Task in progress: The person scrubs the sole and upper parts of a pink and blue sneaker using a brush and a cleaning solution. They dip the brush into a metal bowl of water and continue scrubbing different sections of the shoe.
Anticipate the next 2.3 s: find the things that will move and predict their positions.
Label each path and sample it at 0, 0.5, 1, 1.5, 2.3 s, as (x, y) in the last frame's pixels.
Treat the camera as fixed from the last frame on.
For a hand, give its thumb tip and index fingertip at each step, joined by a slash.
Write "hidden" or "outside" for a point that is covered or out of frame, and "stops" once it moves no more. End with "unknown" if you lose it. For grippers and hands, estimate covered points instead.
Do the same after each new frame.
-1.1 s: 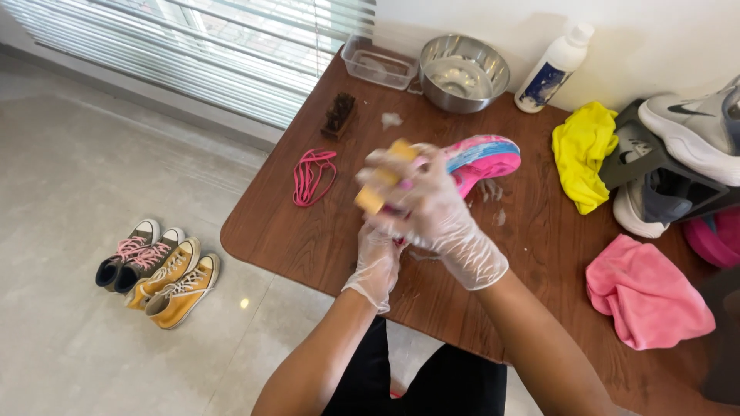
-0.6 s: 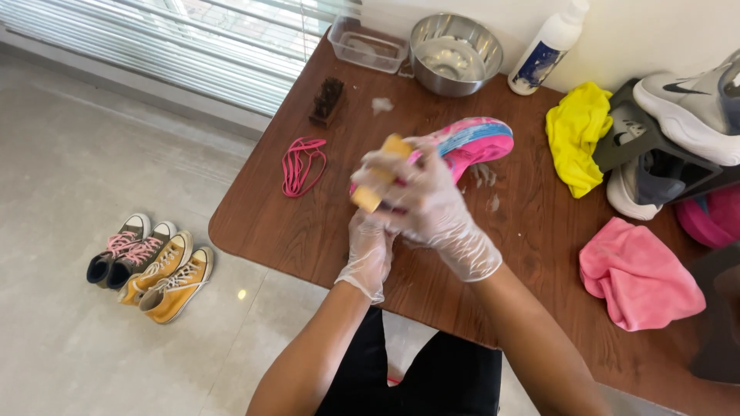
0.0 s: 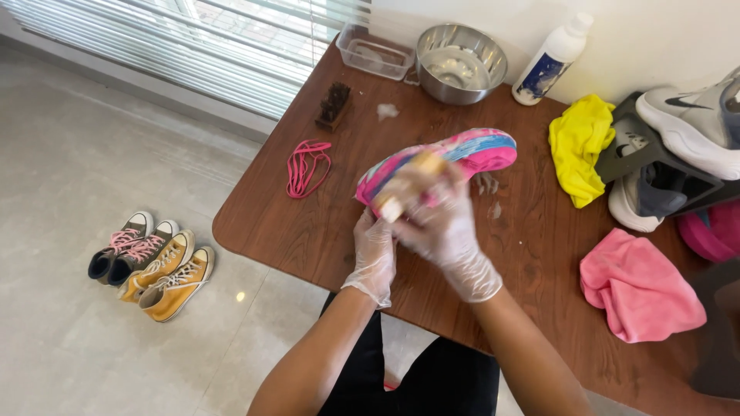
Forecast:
wooden scrub brush with light handle: (409, 186) (409, 162) (363, 191) (383, 193) (398, 183)
right hand: (380, 216)/(385, 189) (380, 193)/(381, 162) (350, 231)/(349, 202) (357, 233)/(359, 196) (371, 213)/(378, 186)

